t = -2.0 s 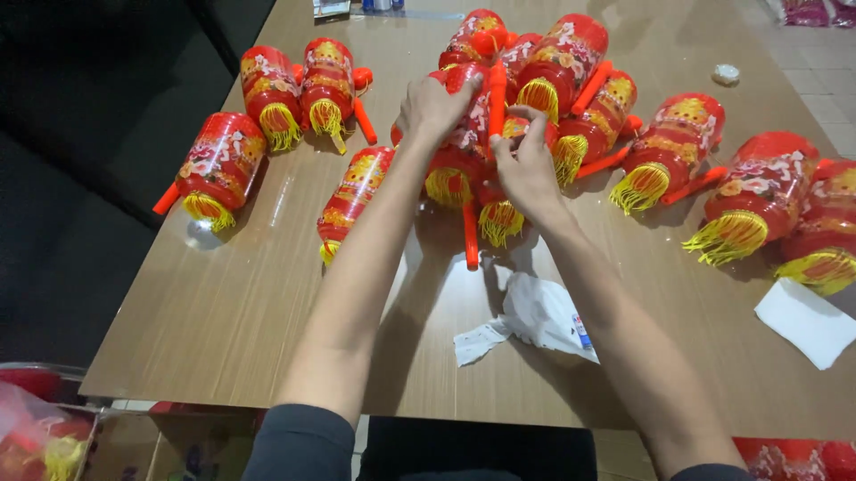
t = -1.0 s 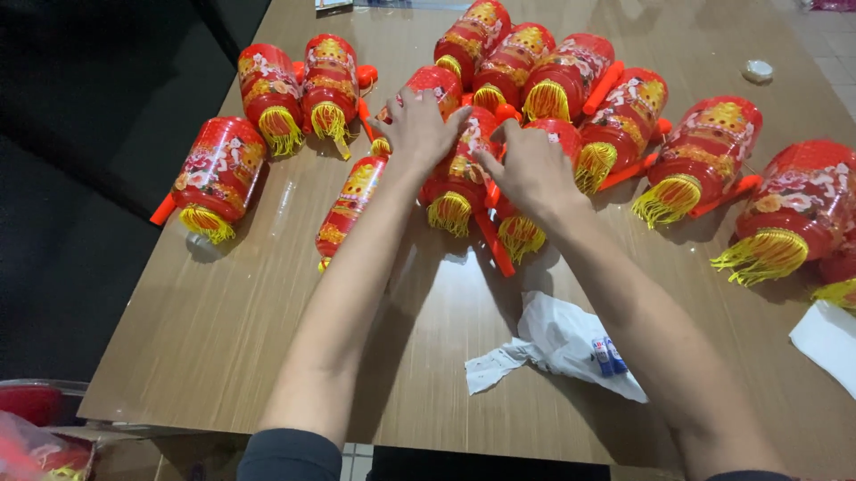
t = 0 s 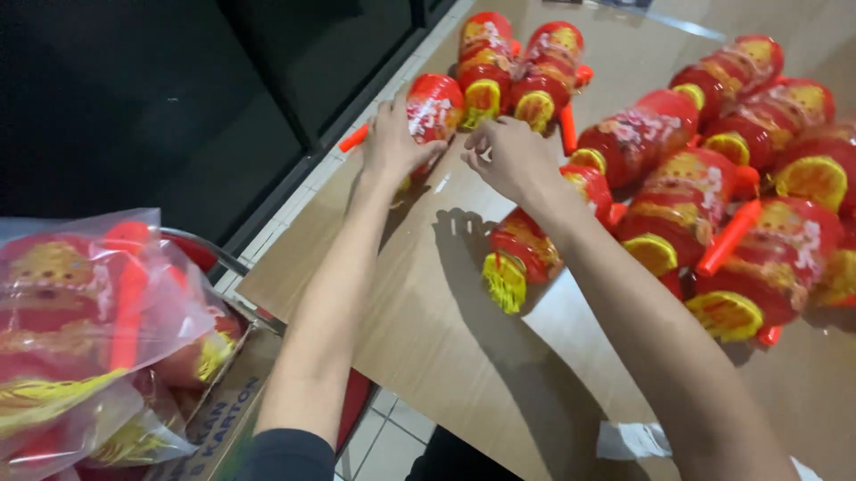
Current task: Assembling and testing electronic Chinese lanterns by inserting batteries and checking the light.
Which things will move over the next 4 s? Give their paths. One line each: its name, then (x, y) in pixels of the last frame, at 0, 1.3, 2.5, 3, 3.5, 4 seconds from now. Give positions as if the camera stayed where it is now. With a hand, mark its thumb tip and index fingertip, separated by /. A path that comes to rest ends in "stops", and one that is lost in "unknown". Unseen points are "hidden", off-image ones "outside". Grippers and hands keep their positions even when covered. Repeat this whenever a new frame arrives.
red lantern with yellow tassel: (428, 118) (410, 294) (413, 261) (418, 268) stops
red tubular lantern handle: (354, 139) (638, 329) (625, 337) (634, 387) stops
blue and white battery: (596, 307) (596, 307) (596, 307) (596, 307) (607, 312) (671, 302)
blue and white battery: (611, 305) (611, 305) (611, 305) (611, 305) (617, 311) (683, 304)
left hand: (444, 146)/(407, 84) (404, 353)/(398, 279) (408, 327)/(405, 254) (412, 327)/(401, 261) (414, 327)/(400, 264) (417, 326)/(395, 266)
right hand: (465, 154)/(470, 148) (617, 319)/(619, 300) (595, 281)/(595, 263) (592, 321)/(605, 298) (602, 328)/(609, 307) (664, 304)/(669, 293)

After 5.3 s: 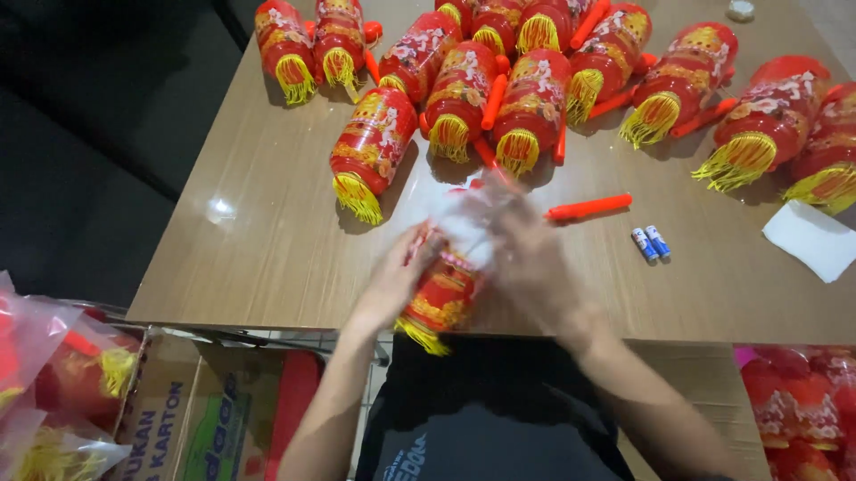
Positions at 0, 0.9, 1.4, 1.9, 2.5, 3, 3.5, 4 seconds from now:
red lantern with yellow tassel: (445, 283) (480, 247) (483, 263) (475, 252) (496, 264) (476, 246) (477, 233) (483, 233)
crumpled white tissue: (468, 224) (462, 290) (506, 283) (491, 301) (510, 275) (531, 320) (578, 290) (497, 297)
left hand: (456, 242)/(449, 223) (404, 240)/(475, 229) (447, 255)/(471, 221) (449, 248)/(463, 238) (471, 264)/(491, 243) (433, 249)/(469, 221) (413, 226)/(469, 216) (426, 229)/(480, 221)
right hand: (493, 223)/(473, 214) (472, 371)/(455, 277) (502, 320)/(522, 258) (495, 348)/(500, 263) (522, 296)/(545, 232) (540, 311)/(522, 271) (603, 291)/(619, 289) (504, 344)/(470, 309)

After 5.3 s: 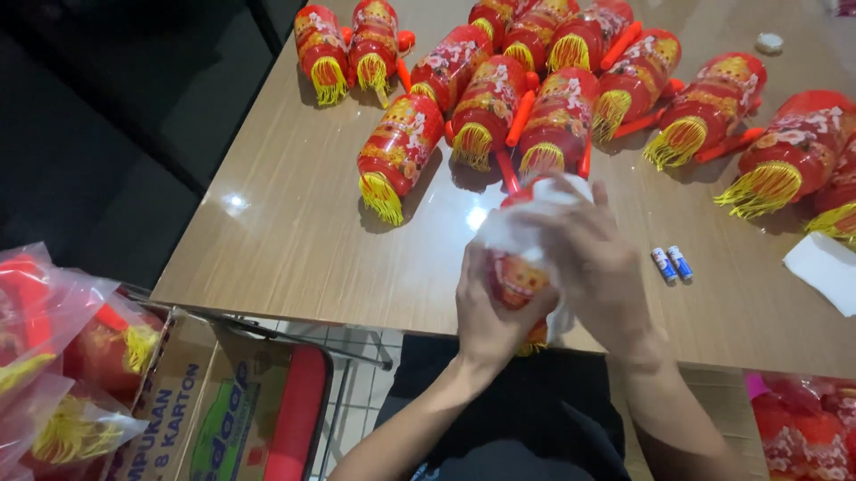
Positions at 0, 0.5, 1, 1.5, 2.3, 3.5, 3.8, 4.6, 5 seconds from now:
red lantern with yellow tassel: (522, 265) (524, 256) (548, 269) (543, 272) (526, 261) (478, 238) (486, 235) (517, 264) (505, 257)
crumpled white tissue: (532, 224) (549, 287) (613, 257) (583, 226) (581, 249) (558, 292) (542, 306) (560, 302) (555, 294)
left hand: (556, 284)/(501, 231) (515, 261)/(495, 213) (506, 258)/(527, 219) (519, 257)/(530, 238) (479, 243)/(516, 230) (409, 233)/(471, 224) (441, 227)/(497, 220) (510, 261)/(500, 214) (485, 245)/(481, 217)
right hand: (538, 243)/(519, 215) (556, 285)/(587, 217) (595, 248)/(611, 227) (588, 256)/(581, 214) (585, 278)/(572, 234) (549, 294)/(573, 282) (563, 308)/(545, 251) (553, 285)/(573, 217) (560, 294)/(558, 222)

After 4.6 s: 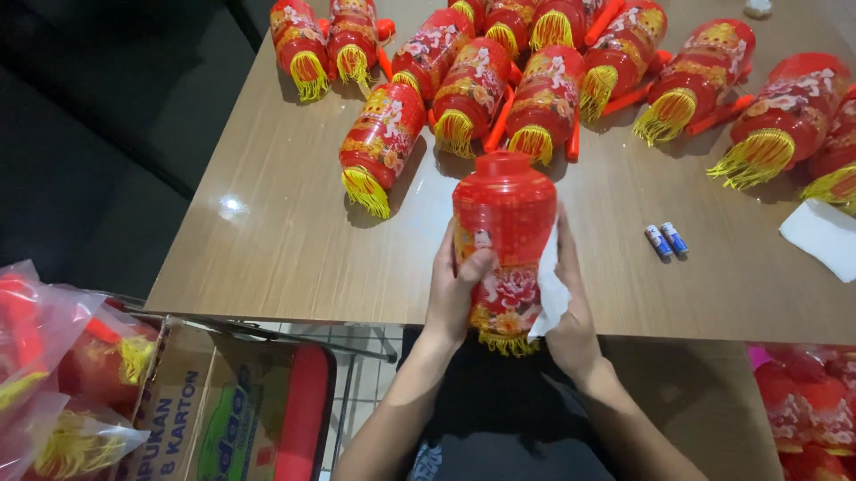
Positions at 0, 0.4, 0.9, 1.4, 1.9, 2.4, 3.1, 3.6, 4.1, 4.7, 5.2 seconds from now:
red lantern with yellow tassel: (506, 251) (499, 243) (534, 252) (463, 239) (541, 286) (535, 278) (493, 272) (431, 252) (390, 233) (448, 278) (413, 246)
red tubular lantern handle: (526, 195) (526, 195) (526, 195) (526, 195) (526, 195) (526, 195) (527, 241) (527, 270) (528, 228) (531, 246) (560, 256)
crumpled white tissue: (550, 287) (559, 277) (570, 275) (531, 285) (588, 242) (637, 208) (590, 215) (542, 264) (550, 253) (544, 260) (562, 264)
left hand: (497, 248)/(486, 201) (471, 234)/(468, 205) (513, 261)/(488, 184) (407, 220)/(436, 197) (523, 320)/(522, 225) (511, 326)/(509, 219) (444, 282)/(469, 206) (360, 241)/(403, 215) (323, 239)/(357, 208) (398, 303)/(426, 224) (420, 285)/(401, 204)
right hand: (541, 270)/(559, 200) (548, 279)/(545, 205) (564, 258)/(585, 180) (528, 297)/(515, 285) (579, 229)/(548, 236) (634, 201)/(591, 185) (560, 241)/(532, 194) (512, 253)/(500, 275) (541, 240)/(520, 277) (536, 257)/(517, 236) (547, 257)/(531, 250)

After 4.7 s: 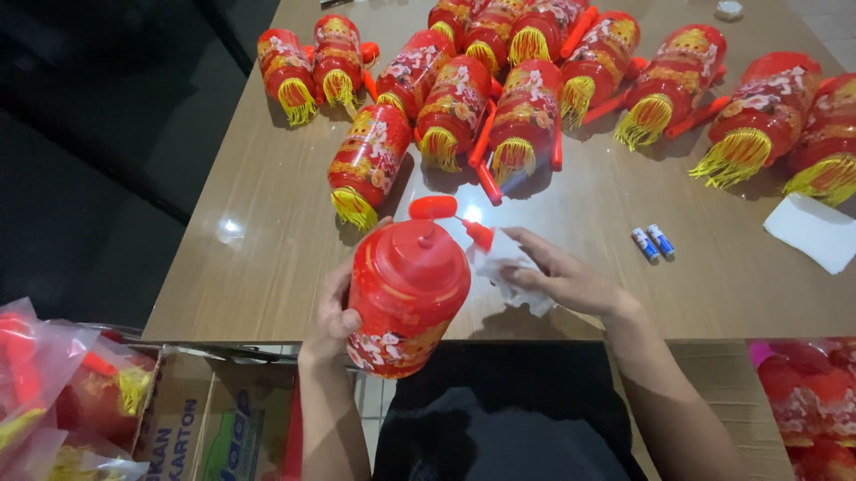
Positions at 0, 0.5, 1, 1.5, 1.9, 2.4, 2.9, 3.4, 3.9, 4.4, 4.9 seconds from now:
red lantern with yellow tassel: (405, 297) (380, 265) (357, 244) stops
red tubular lantern handle: (506, 257) (537, 264) (543, 266) (499, 248) (512, 258) (513, 264) (516, 262) (516, 264) (519, 243) (462, 260) (485, 267)
crumpled white tissue: (512, 271) (530, 273) (557, 267) (575, 212) (511, 244) stops
blue and white battery: (645, 243) (645, 243) (645, 243) (645, 243) (645, 243) (645, 243) (645, 243) (645, 243) (645, 243) (637, 239) (625, 248)
left hand: (379, 320)/(406, 241) (405, 300)/(382, 222) (471, 291)/(462, 230) (468, 274)/(466, 241) (478, 280)/(480, 254) (483, 281)/(470, 272) (483, 280)/(472, 265) (485, 281)/(476, 265) (495, 281)/(494, 234) (465, 260)/(479, 256) (492, 279)/(495, 272)
right hand: (518, 266)/(500, 246) (529, 264)/(515, 259) (553, 270)/(542, 258) (578, 229)/(572, 208) (554, 283)/(547, 225) (538, 270)/(526, 260) (529, 285)/(535, 233) (532, 271)/(528, 256) (527, 270)/(539, 259) (620, 240)/(633, 220) (622, 244)/(623, 242)

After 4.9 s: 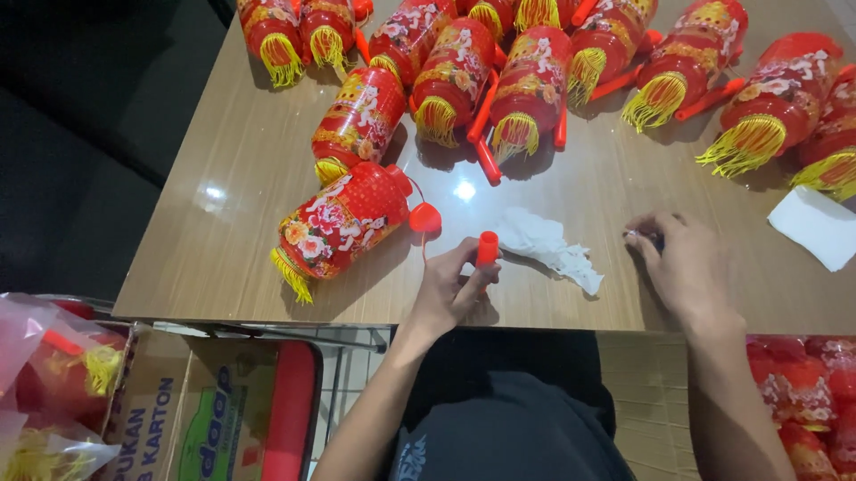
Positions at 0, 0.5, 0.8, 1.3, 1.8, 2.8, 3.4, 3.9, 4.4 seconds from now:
red tubular lantern handle: (487, 253) (497, 267) (500, 261) (500, 260) (500, 265) (521, 263) (508, 261) stops
blue and white battery: (631, 237) (531, 241) hidden hidden hidden hidden hidden hidden hidden
blue and white battery: (664, 230) (664, 230) (664, 230) (613, 216) (521, 243) (492, 248) hidden hidden hidden
left hand: (494, 265)/(496, 258) (515, 278)/(511, 260) (508, 279)/(505, 259) (507, 277)/(503, 262) (513, 278)/(508, 257) (473, 264)/(479, 235) (485, 273)/(495, 248) stops
right hand: (630, 232)/(629, 230) (549, 237)/(553, 224) (557, 238)/(558, 219) (611, 212)/(619, 195) (517, 254)/(523, 225) (505, 267)/(502, 232) (505, 273)/(501, 254) (506, 270)/(515, 251) (504, 259)/(512, 253)

